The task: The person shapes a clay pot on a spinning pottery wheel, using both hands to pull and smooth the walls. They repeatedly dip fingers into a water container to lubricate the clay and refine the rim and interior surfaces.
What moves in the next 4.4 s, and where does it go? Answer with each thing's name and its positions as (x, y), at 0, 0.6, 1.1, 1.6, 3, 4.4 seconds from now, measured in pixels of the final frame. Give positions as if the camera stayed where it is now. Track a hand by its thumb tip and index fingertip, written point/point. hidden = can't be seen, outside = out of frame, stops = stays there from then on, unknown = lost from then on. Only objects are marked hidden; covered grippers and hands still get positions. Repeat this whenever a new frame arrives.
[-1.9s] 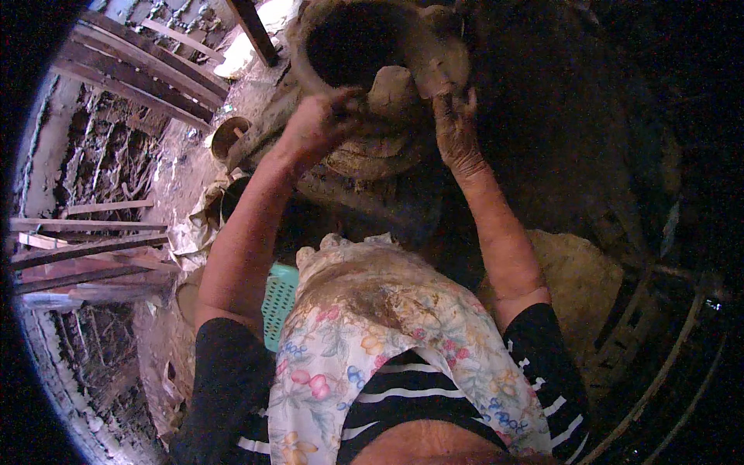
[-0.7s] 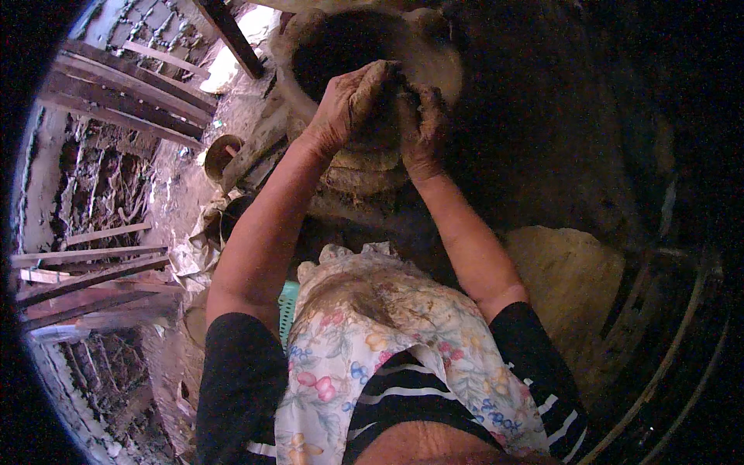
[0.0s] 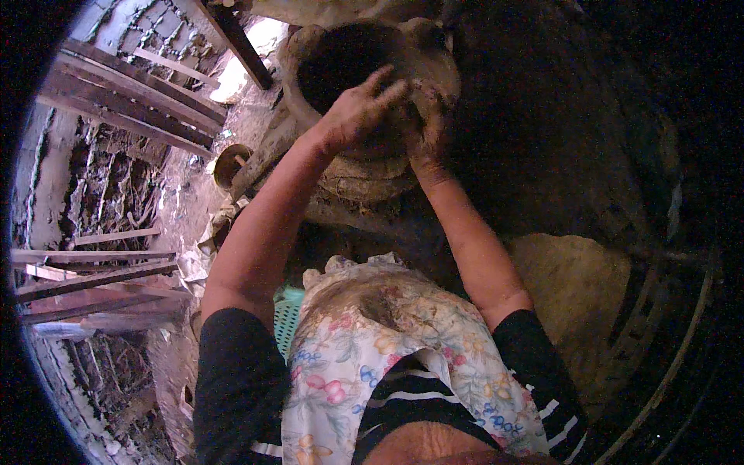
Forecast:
left hand: (401, 93)/(395, 77) (415, 87)/(415, 72) (422, 108)/(435, 66) (414, 111)/(421, 83) (387, 134)/(379, 104) (355, 231)/(354, 212)
right hand: (405, 105)/(411, 90) (419, 94)/(411, 88) (420, 90)/(415, 86) (428, 86)/(420, 86) (414, 99)/(414, 83) (380, 93)/(382, 98)

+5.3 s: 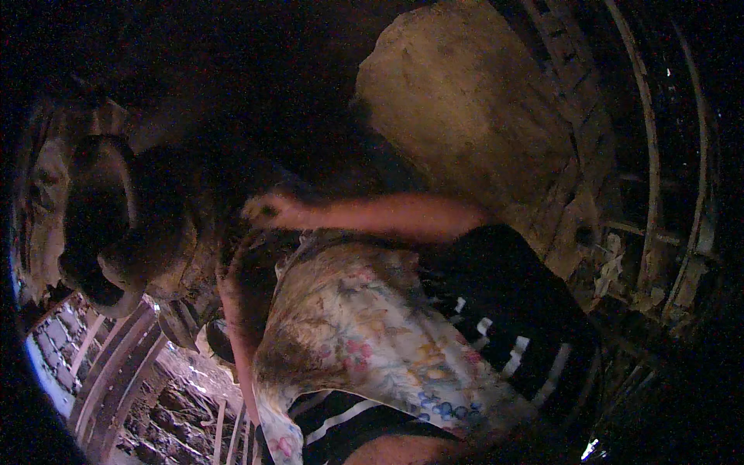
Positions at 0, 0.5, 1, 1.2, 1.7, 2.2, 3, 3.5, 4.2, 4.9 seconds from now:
wet clay pot with knobs and holes: (119, 223) (119, 223) (123, 224) (123, 221) (125, 210) (126, 206) (127, 198) (123, 202) (130, 198) (124, 215)
round clay-covered pottery wheel: (181, 246) (181, 246) (181, 246) (181, 246) (195, 257) (195, 255) (195, 260) (196, 251) (188, 263) (194, 260)
left hand: (244, 258)/(238, 245) (232, 289)/(238, 283) (235, 317)/(234, 312) (241, 313)/(238, 309) (232, 315)/(228, 310) (210, 323)/(208, 316) (94, 377)/(76, 354) (99, 332)/(86, 335) (205, 287)/(191, 271) (243, 301)/(238, 296)
right hand: (252, 233)/(244, 227) (429, 60)/(425, 47) (117, 295)/(105, 276) (116, 298)/(107, 273) (110, 288)/(116, 274) (95, 282)/(114, 279) (96, 294)/(105, 291) (93, 285)/(99, 283) (101, 288)/(102, 283) (111, 284)/(114, 265)

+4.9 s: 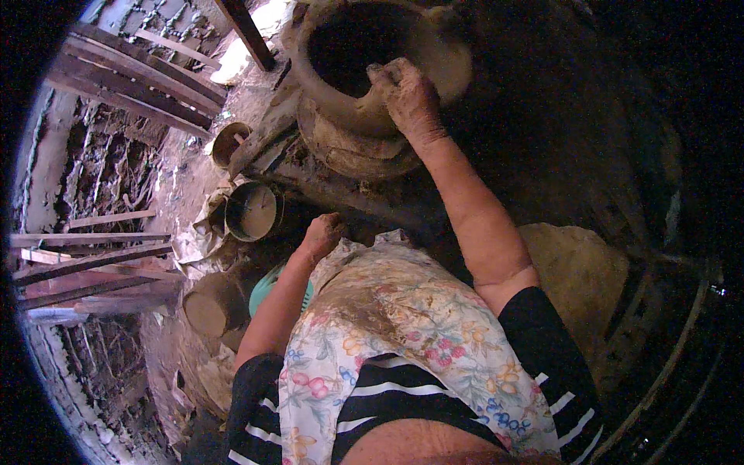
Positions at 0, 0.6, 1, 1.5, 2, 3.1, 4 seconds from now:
wet clay pot with knobs and holes: (377, 63) (375, 66) (375, 64) (407, 60) (376, 59) (361, 62) (360, 56)
round clay-covered pottery wheel: (358, 156) (367, 158) (364, 157) (413, 137) (358, 144) (348, 154) (363, 153)
left hand: (348, 225)/(345, 216) (356, 217)/(356, 204) (362, 227)/(364, 216) (405, 96)/(396, 67) (461, 202)/(464, 173) (310, 180)/(313, 176) (286, 25)/outside
right hand: (369, 71)/(382, 72) (410, 54)/(409, 47) (395, 97)/(438, 62) (372, 86)/(418, 48) (405, 90)/(442, 48) (315, 71)/(338, 62) (327, 54)/(325, 48)

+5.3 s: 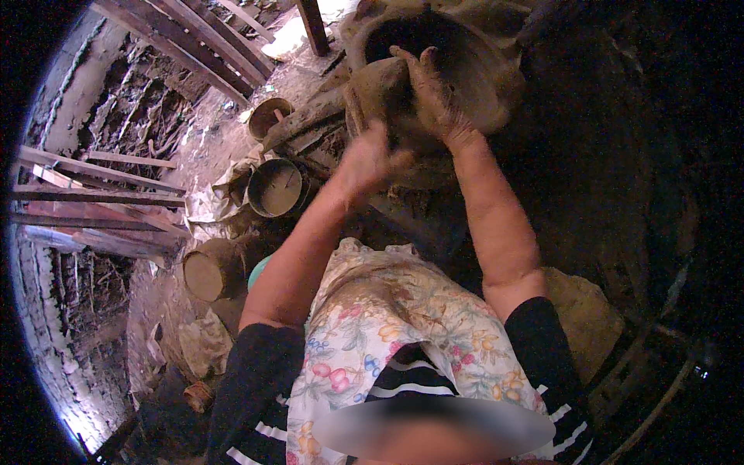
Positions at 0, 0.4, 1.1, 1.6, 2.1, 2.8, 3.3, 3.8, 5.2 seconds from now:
wet clay pot with knobs and holes: (432, 74) (425, 79) (431, 92) (438, 93) (436, 88) (435, 81) (436, 81) (434, 79) (438, 86)
round clay-covered pottery wheel: (418, 167) (398, 162) (397, 165) (404, 168) (402, 167) (397, 161) (403, 167) (396, 164) (391, 164)
left hand: (411, 157)/(406, 132) (388, 221)/(384, 221) (391, 231)/(396, 228) (389, 233)/(393, 225) (382, 224)/(382, 221) (341, 165)/(333, 155) (375, 50)/(368, 26) (370, 40)/(366, 34) (419, 216)/(416, 218)
right hand: (397, 87)/(393, 46) (429, 87)/(431, 64) (440, 117)/(470, 82) (461, 125)/(518, 98) (485, 121)/(518, 88) (391, 90)/(385, 58) (400, 73)/(406, 54) (398, 84)/(394, 55) (447, 66)/(409, 78)

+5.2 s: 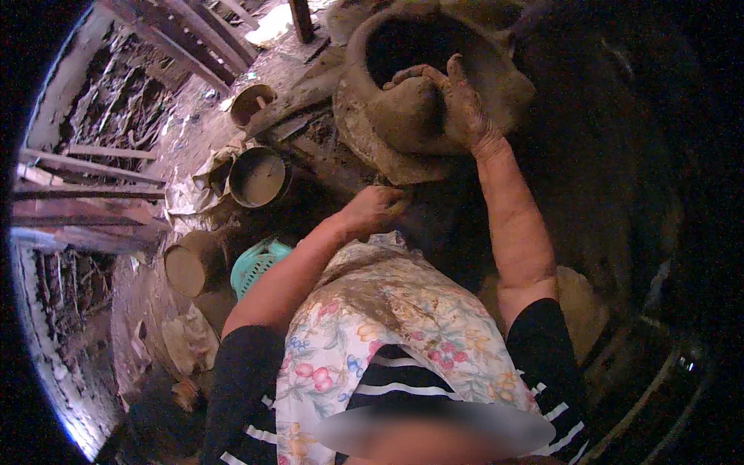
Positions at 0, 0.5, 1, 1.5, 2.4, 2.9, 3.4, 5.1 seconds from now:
round clay-covered pottery wheel: (384, 156) (390, 151) (401, 152) (402, 153) (389, 149) (393, 152) (397, 153) (389, 144)
left hand: (408, 208)/(404, 210) (385, 225)/(388, 222) (378, 228)/(377, 226) (377, 230)/(375, 225) (363, 225)/(365, 220) (361, 223)/(364, 222) (360, 226)/(363, 225) (426, 235)/(425, 201)
right hand: (446, 60)/(405, 69) (441, 111)/(467, 84) (457, 126)/(515, 101) (481, 122)/(518, 91) (475, 100)/(484, 93) (490, 86)/(478, 101) (475, 115)/(516, 88) (426, 209)/(416, 204)

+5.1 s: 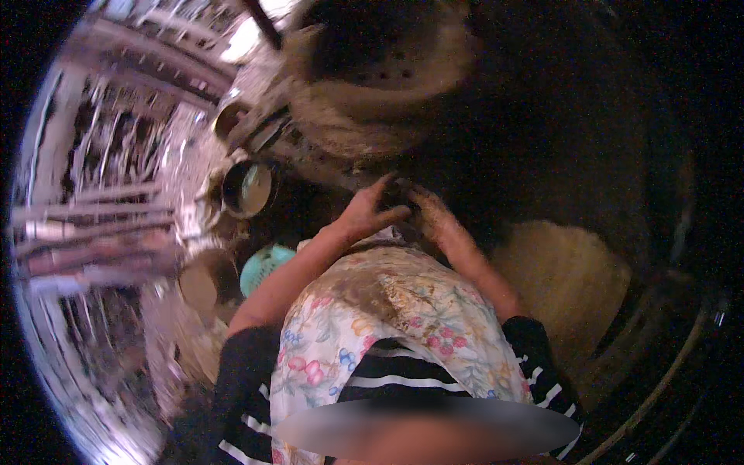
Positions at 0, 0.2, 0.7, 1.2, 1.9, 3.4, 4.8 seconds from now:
muddy wooden stick: (260, 114) (260, 114) (260, 114) (260, 114) (260, 114) (264, 119) (232, 124)
left hand: (403, 213)/(399, 180) (379, 192)/(379, 189) (346, 195)/(347, 192) (288, 206)/(289, 202) (249, 192)/(247, 194) (251, 168)/(246, 151) (246, 180)/(242, 149)
right hand: (404, 187)/(395, 184) (483, 197)/(480, 189) (597, 355)/(605, 360) (485, 378)/(491, 382) (482, 359)/(489, 362) (411, 141)/(441, 137) (417, 135)/(424, 126)

